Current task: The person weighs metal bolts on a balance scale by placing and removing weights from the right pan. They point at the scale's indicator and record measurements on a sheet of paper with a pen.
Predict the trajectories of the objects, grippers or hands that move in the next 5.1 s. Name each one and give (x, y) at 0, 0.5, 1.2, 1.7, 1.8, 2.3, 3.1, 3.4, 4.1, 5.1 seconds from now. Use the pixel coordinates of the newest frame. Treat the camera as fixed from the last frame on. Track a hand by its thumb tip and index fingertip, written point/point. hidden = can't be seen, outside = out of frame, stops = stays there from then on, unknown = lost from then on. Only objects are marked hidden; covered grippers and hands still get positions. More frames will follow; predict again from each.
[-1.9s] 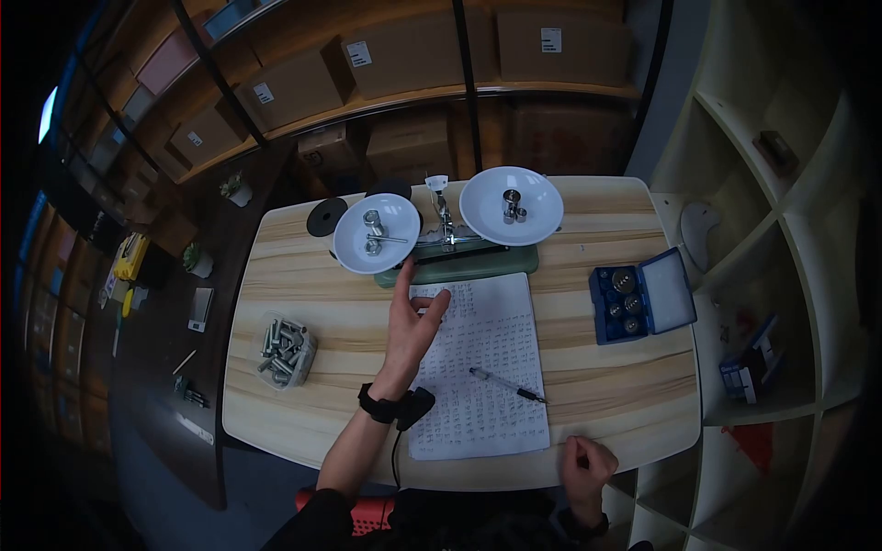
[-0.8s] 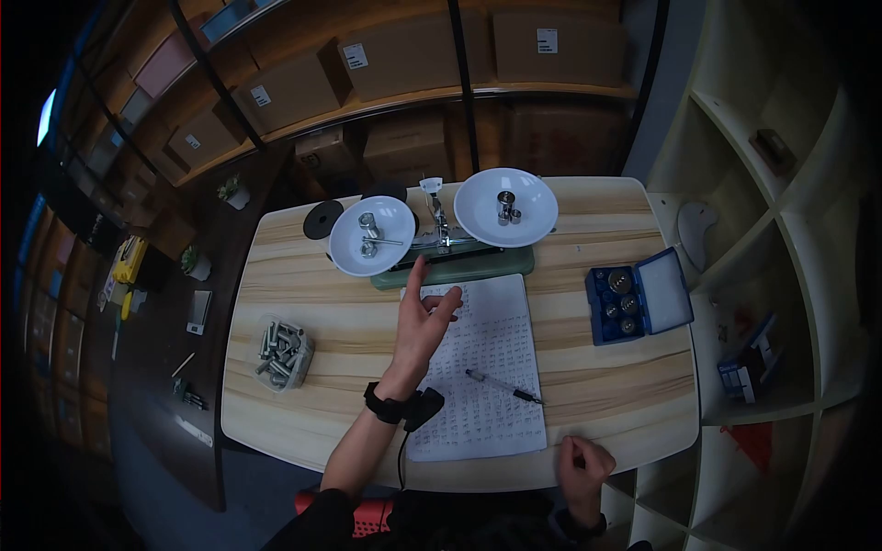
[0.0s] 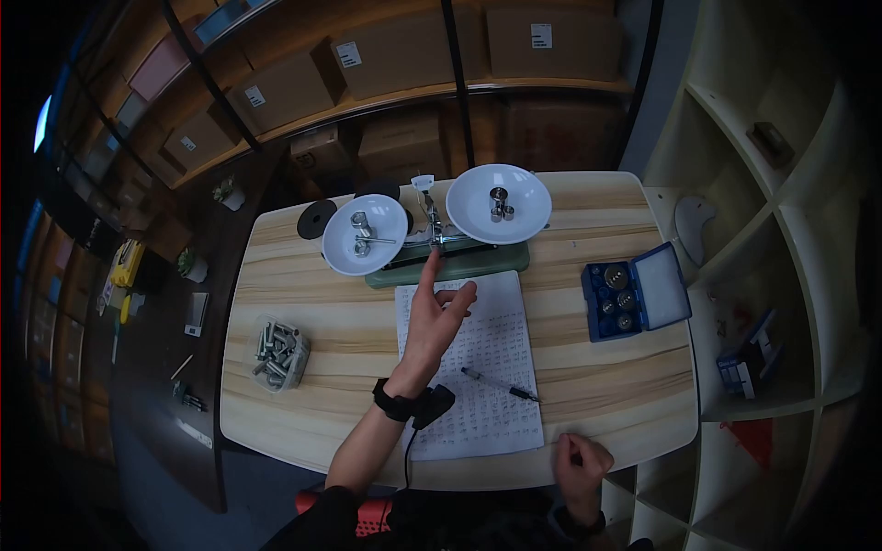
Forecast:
small sliding rider weight of the balance scale: (438, 247) (450, 246) (457, 246) (462, 245) (465, 244) (465, 244) (463, 245) (462, 245) hidden (462, 249)

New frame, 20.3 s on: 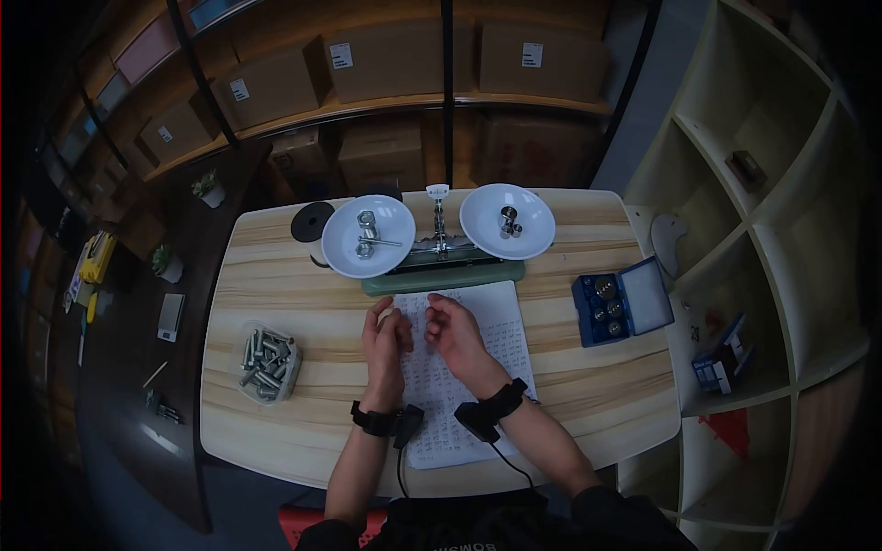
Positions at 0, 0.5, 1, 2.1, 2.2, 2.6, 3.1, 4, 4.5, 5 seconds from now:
left hand: (396, 310)/(393, 300) (405, 316)/(375, 287) (410, 318)/(371, 282) (410, 319)/(372, 278) (411, 319)/(372, 278) (412, 317)/(370, 278) (416, 319)/(375, 275) stops
right hand: (433, 302)/(428, 300) (471, 281)/(468, 276) (462, 285)/(466, 274) (462, 282)/(464, 269) (462, 282)/(464, 269) (463, 279)/(467, 268) (467, 273)/(471, 265) (468, 265)/(469, 266) stops

